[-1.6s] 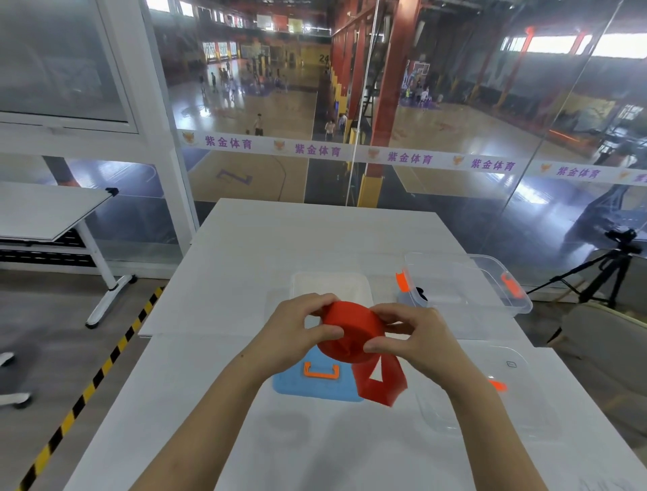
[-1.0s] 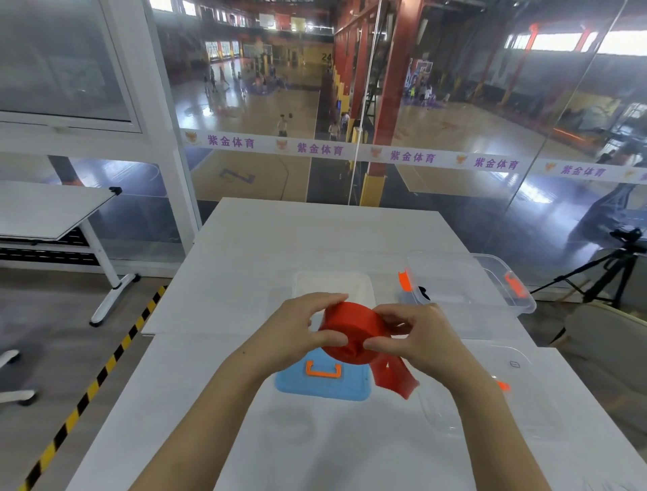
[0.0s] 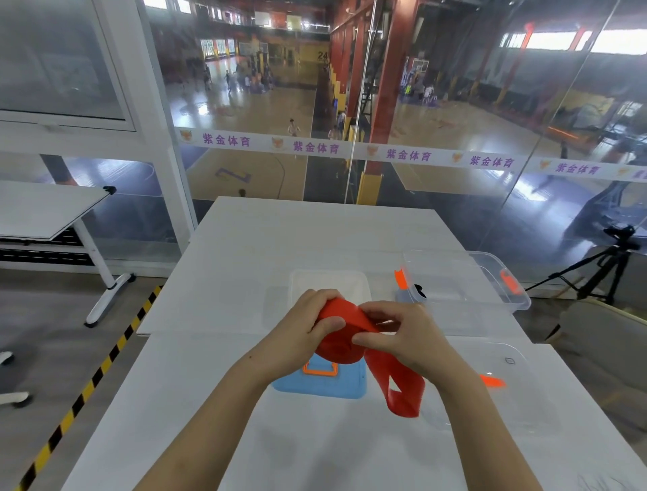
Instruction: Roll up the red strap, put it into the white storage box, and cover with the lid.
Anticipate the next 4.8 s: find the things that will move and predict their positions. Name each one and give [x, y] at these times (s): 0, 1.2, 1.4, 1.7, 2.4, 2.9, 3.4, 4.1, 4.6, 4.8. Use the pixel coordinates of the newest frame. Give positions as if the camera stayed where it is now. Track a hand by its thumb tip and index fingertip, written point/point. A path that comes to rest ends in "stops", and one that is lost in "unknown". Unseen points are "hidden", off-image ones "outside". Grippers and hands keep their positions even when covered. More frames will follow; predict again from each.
red strap: [344, 331] [301, 292] [303, 294] [302, 292] [332, 308] [335, 301] [342, 304] [338, 308] [333, 336] [325, 326]
left hand: [340, 313]/[346, 300] [275, 271]/[284, 264] [284, 276]/[292, 268] [280, 272]/[290, 264] [326, 287]/[325, 273] [322, 278]/[327, 270] [317, 284]/[327, 277] [319, 301]/[324, 285] [329, 327]/[336, 316] [314, 311]/[320, 299]
right hand: [356, 338]/[353, 315] [399, 327]/[393, 322] [406, 308]/[410, 308] [399, 317]/[408, 316] [352, 308]/[357, 289] [360, 314]/[367, 294] [364, 307]/[371, 292] [362, 314]/[368, 296] [342, 330]/[346, 316] [345, 318]/[348, 304]

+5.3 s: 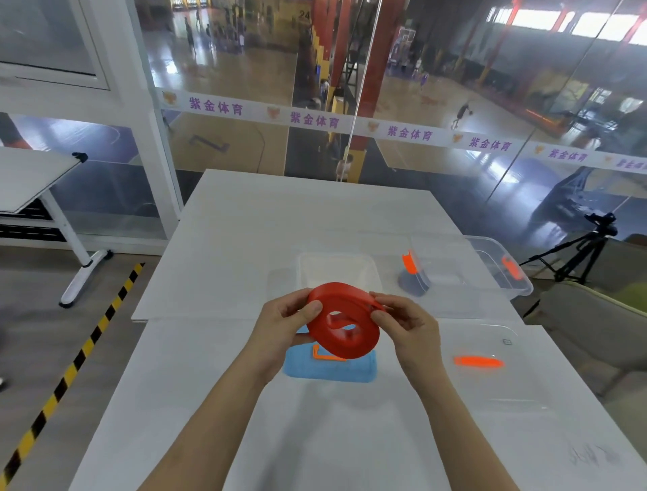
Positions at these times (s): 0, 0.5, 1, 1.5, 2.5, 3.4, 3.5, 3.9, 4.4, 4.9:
red strap: [343, 320] [341, 297] [341, 258] [320, 277] [323, 277] [323, 277] [323, 277] [323, 277] [323, 277] hidden
blue lid with orange handle: [330, 357] [330, 357] [330, 357] [330, 357] [330, 357] [331, 349] [330, 350] [337, 349] [343, 307] [338, 275]
left hand: [319, 301]/[328, 293] [317, 287]/[324, 286] [332, 276]/[304, 262] [324, 295]/[296, 269] [323, 296]/[295, 268] [312, 347]/[295, 330] [313, 350]/[295, 334] [320, 351]/[296, 337] [319, 313]/[299, 295] [319, 273]/[299, 265]
right hand: [374, 314]/[376, 300] [356, 311]/[360, 287] [350, 264]/[352, 254] [326, 281]/[328, 273] [334, 272]/[338, 270] [366, 346]/[366, 338] [366, 351]/[367, 342] [363, 354]/[368, 345] [371, 320]/[376, 312] [363, 280]/[368, 274]

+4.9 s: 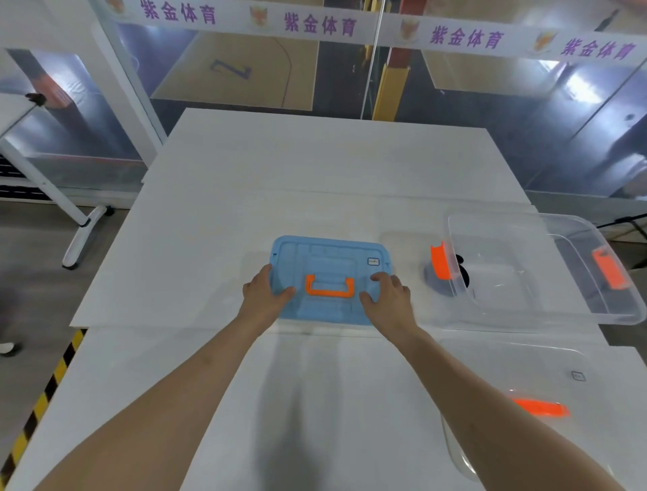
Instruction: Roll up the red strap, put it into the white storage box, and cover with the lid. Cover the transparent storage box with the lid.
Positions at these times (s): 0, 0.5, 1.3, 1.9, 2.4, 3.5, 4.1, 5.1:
transparent lid with orange handle: [531, 408] [531, 408] [531, 408] [531, 408] [524, 409] [608, 368] [556, 263] [586, 274]
left hand: [296, 286]/[271, 268] [313, 313]/[284, 283] [327, 344]/[314, 312] [481, 432]/[458, 395] [486, 419]/[452, 391] [559, 379]/[508, 341] [502, 261]/[467, 243] [533, 327]/[490, 295]
right hand: [364, 294]/[373, 280] [355, 302]/[369, 286] [388, 351]/[391, 333] [557, 455]/[554, 434] [597, 429]/[597, 408] outside [617, 273]/[610, 265] [601, 325]/[590, 301]

